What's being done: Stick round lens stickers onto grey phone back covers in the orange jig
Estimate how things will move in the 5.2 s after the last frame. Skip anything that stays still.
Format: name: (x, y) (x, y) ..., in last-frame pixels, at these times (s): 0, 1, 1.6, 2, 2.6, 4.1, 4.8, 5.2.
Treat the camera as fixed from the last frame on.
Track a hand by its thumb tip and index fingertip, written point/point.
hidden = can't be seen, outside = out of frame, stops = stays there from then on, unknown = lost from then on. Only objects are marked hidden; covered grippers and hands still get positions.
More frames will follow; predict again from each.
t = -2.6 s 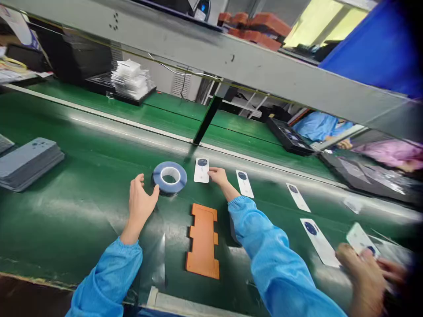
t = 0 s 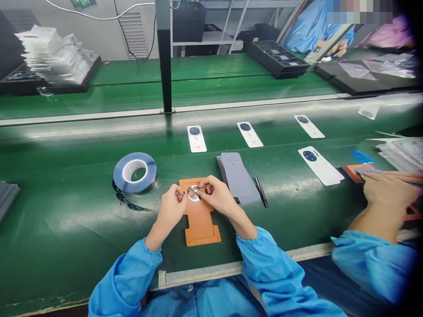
blue roll of lens stickers: (135, 173) (135, 173) (135, 173) (135, 173) (135, 173) (135, 173) (136, 174) (148, 171)
grey and white phone back cover: (239, 176) (239, 176) (242, 176) (212, 202) (200, 208) (186, 200) (187, 141) (197, 138)
round black lens sticker: (194, 193) (196, 193) (194, 195) (194, 195) hidden (174, 186) (176, 135) hidden
left hand: (187, 196)/(183, 197) (188, 199)/(182, 198) (184, 205)/(181, 204) (185, 200)/(180, 206) (189, 216)/(178, 215) (171, 189)/(176, 188) (123, 194)/(126, 176) (142, 192)/(127, 174)
right hand: (198, 191)/(201, 189) (207, 194)/(206, 192) (236, 161)/(236, 150) (213, 188)/(210, 176) (199, 198)/(192, 184) (190, 211)/(186, 193) (186, 146)/(187, 142) (163, 187)/(164, 186)

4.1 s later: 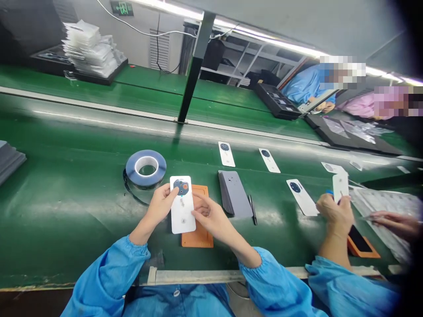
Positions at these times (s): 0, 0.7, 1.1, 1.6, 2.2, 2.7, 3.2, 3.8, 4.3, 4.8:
blue roll of lens stickers: (146, 167) (147, 169) (159, 169) (152, 166) stops
grey and white phone back cover: (182, 204) (186, 150) (228, 155) stops
round black lens sticker: (181, 187) (187, 142) hidden hidden hidden hidden hidden hidden hidden hidden
round black lens sticker: hidden hidden hidden (159, 220) (165, 220) (170, 219) (193, 209) (195, 197) stops
left hand: (181, 187)/(182, 188) (132, 184)/(138, 168) (151, 185)/(140, 166) (159, 194)/(153, 203) (171, 216)/(169, 224) (164, 215)/(168, 219) (165, 204)/(151, 220) (190, 196)/(185, 196) stops
right hand: (193, 212)/(191, 195) (194, 154)/(195, 151) (172, 185)/(171, 185) (163, 195)/(159, 189) (170, 221)/(165, 212) (174, 216)/(169, 209) (199, 203)/(198, 207) (204, 196)/(201, 191) (204, 196)/(202, 190) (204, 196)/(205, 189)

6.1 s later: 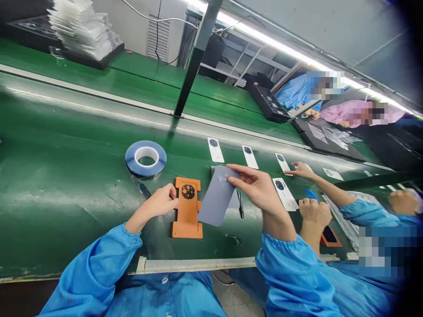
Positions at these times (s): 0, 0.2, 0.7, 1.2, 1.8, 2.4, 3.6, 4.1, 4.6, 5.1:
grey and white phone back cover: (217, 195) (195, 204) (188, 206) (188, 207) (176, 204) (192, 143) (206, 144) stops
round black lens sticker: (188, 191) (188, 191) hidden hidden (176, 188) (192, 136) hidden hidden hidden hidden
round black lens sticker: (145, 190) (145, 190) (145, 190) (145, 190) (145, 190) (145, 190) (179, 201) (187, 191) stops
left hand: (178, 201)/(174, 198) (176, 209)/(174, 202) (180, 208)/(174, 206) (179, 207)/(174, 206) (179, 181)/(176, 186) (138, 169)/(128, 167) (141, 190)/(128, 191) (180, 188)/(177, 186) stops
right hand: (229, 178)/(226, 167) (201, 190)/(198, 181) (192, 193)/(188, 183) (190, 199)/(185, 189) (190, 210)/(188, 195) (197, 149)/(198, 142) (183, 195)/(184, 202) (196, 194)/(192, 188) (198, 193)/(192, 185) (198, 192)/(192, 184)

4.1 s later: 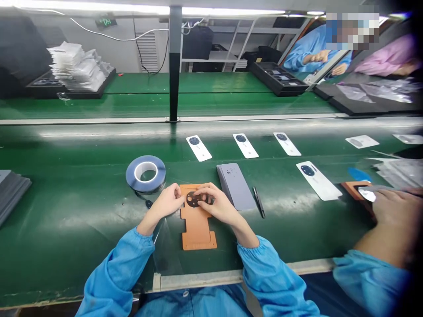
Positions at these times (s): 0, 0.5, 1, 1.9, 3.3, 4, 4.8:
grey and white phone back cover: (237, 186) (237, 186) (237, 186) (237, 186) (245, 181) (201, 214) (200, 216)
left hand: (183, 198)/(179, 196) (186, 198)/(178, 196) (186, 198)/(179, 197) (186, 199)/(179, 197) (184, 206)/(180, 200) (189, 219)/(182, 194) (188, 218)/(182, 194)
right hand: (201, 202)/(195, 196) (203, 199)/(195, 192) (202, 199)/(195, 191) (205, 197)/(200, 188) (243, 164)/(244, 157) (197, 200)/(190, 190) (197, 210)/(194, 198)

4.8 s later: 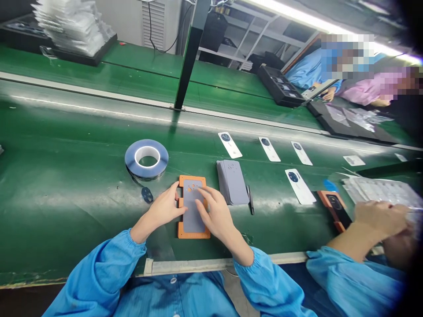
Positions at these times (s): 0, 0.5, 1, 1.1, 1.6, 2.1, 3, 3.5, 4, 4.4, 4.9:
grey and white phone back cover: (193, 207) (181, 206) (187, 173) (190, 152) (189, 140) (204, 139) stops
round black lens sticker: hidden hidden (186, 157) (189, 139) (186, 131) hidden hidden hidden hidden hidden hidden
round black lens sticker: (147, 195) (147, 195) (147, 195) (147, 195) (147, 196) (156, 198) (191, 190) stops
left hand: (187, 208)/(181, 184) (180, 182)/(182, 192) (163, 174)/(163, 168) (146, 169)/(147, 166) (147, 187)/(139, 199) (155, 192)/(153, 203) (182, 182)/(180, 184) (185, 186)/(183, 187) stops
right hand: (198, 201)/(195, 189) (201, 219)/(195, 201) (196, 181)/(196, 166) (198, 159)/(198, 149) (193, 148)/(193, 144) (156, 196)/(152, 191) (200, 191)/(202, 186) stops

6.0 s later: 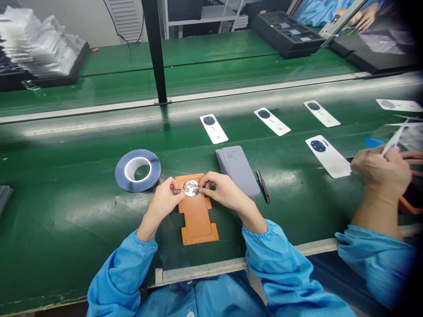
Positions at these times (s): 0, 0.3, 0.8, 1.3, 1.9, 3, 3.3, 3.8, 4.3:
grey and white phone back cover: (239, 170) (239, 170) (239, 170) (239, 170) (243, 173) (192, 211) (193, 213) (188, 214) (175, 203)
round black lens sticker: (191, 188) (191, 188) (192, 190) (191, 190) (191, 190) hidden hidden hidden (172, 182)
left hand: (182, 194)/(176, 192) (182, 194)/(175, 192) (182, 193)/(176, 192) (178, 197)/(176, 193) (183, 198)/(177, 183) (188, 218)/(177, 181) (186, 216)/(177, 181) (182, 200)/(180, 195) (162, 188)/(165, 184)
right hand: (200, 188)/(201, 188) (200, 185)/(202, 186) (200, 187)/(201, 186) (225, 166)/(221, 155) (244, 154)/(245, 138) (194, 202)/(181, 188) (191, 206)/(179, 193) (198, 227)/(192, 208) (187, 206)/(187, 187)

